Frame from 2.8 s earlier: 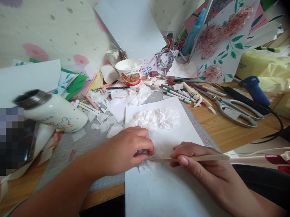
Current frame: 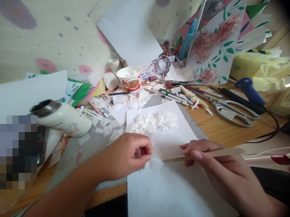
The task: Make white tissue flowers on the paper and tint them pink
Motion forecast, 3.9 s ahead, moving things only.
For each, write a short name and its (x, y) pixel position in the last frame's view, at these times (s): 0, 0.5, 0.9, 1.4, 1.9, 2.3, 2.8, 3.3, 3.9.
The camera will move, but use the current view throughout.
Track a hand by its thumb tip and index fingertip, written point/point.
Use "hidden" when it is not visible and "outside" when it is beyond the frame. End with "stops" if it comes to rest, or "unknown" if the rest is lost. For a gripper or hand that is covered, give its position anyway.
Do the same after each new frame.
flat pointed wooden stick: (204, 155) (203, 176) (195, 171) (193, 166) (194, 170) (189, 168) (191, 155) (195, 164) (198, 159)
small white tissue square: (154, 163) (152, 166) (153, 167) (154, 166) (153, 168) (152, 166) (150, 157) (150, 157) (156, 163)
left hand: (147, 157)/(147, 160) (145, 155)/(148, 159) (146, 154)/(148, 159) (147, 167)/(143, 174) (145, 163)/(143, 172) (146, 164)/(142, 171) (140, 150)/(139, 153) (141, 149)/(138, 153) (147, 156)/(143, 166)
right hand: (191, 153)/(188, 168) (184, 172)/(178, 177) (180, 165)/(175, 172) (179, 162)/(175, 168) (181, 164)/(177, 172) (176, 162)/(174, 171) (179, 152)/(177, 163) (181, 161)/(175, 167) (182, 154)/(177, 159)

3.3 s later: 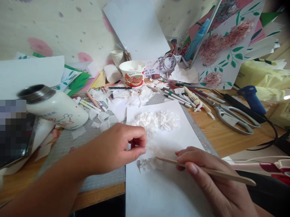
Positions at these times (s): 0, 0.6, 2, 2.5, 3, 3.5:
flat pointed wooden stick: (203, 170) (205, 164) (180, 147) (257, 134) (265, 139) (275, 145)
small white tissue square: (152, 158) (157, 164) hidden hidden hidden hidden
left hand: (141, 149)/(138, 153) (147, 156)/(143, 167) (143, 150)/(147, 148) (158, 188)/(170, 152) (162, 204)/(154, 153) (120, 140)/(126, 130)
right hand: (186, 165)/(180, 170) (187, 158)/(181, 162) (170, 140)/(170, 155) (242, 124)/(228, 132) unknown

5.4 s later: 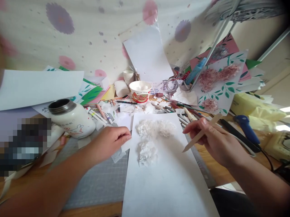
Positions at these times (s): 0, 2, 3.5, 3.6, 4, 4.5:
flat pointed wooden stick: (201, 134) (151, 178) (184, 131) stops
blue hot glue gun: (246, 127) (246, 127) (201, 149) (191, 152) (179, 159) (175, 159)
white paper sheet with tissue flowers: (162, 166) (154, 156) (158, 167) stops
left hand: (131, 136)/(128, 143) (113, 120)/(115, 122) (140, 166)/(152, 156) (140, 165)/(149, 157) (142, 164)/(147, 155) (141, 164)/(147, 153)
right hand: (199, 120)/(185, 133) (149, 183)/(146, 147) (191, 159)/(187, 154) (187, 163)/(181, 161) (176, 170)/(175, 172) (173, 171)/(178, 175)

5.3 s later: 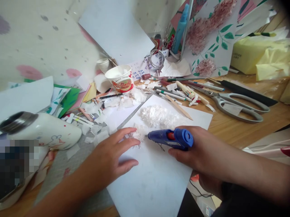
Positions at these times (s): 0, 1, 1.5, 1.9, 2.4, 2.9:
blue hot glue gun: (172, 138) (173, 147) (174, 144) (171, 138) (174, 145) (175, 145)
right hand: (171, 150)/(177, 151) (174, 157)/(177, 159) (178, 154)/(181, 154) (172, 149)/(173, 148) (178, 154)/(181, 154) (179, 153)/(182, 155)

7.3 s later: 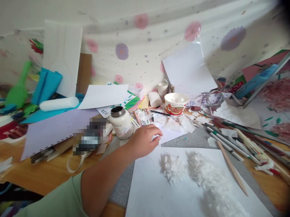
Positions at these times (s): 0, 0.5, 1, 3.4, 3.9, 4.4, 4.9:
flat pointed wooden stick: (232, 168) (232, 168) (232, 168) hidden hidden outside outside
small white tissue square: hidden hidden hidden hidden (163, 136) (162, 132) (161, 128)
left hand: (157, 136)/(161, 138) (158, 135)/(160, 137) (155, 139)/(156, 138) (165, 136)/(166, 133) (165, 137)/(164, 138) (164, 134)/(163, 130) (163, 130)/(162, 125)

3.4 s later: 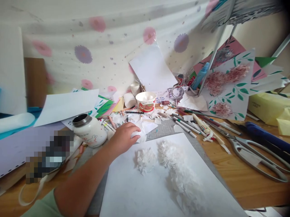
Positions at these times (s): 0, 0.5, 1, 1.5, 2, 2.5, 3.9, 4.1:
flat pointed wooden stick: hidden hidden (210, 146) (210, 148) (188, 158) (190, 155) (192, 171) (189, 179)
small white tissue square: hidden (137, 135) (134, 131) (132, 128) (151, 153) (156, 157) (160, 167) (159, 167)
left hand: (138, 134)/(140, 131) (138, 135)/(138, 136) (135, 133)/(135, 130) (133, 130)/(133, 125) (155, 153)/(152, 156) (157, 160)/(154, 159) (158, 166)/(154, 171) (157, 166)/(152, 170)

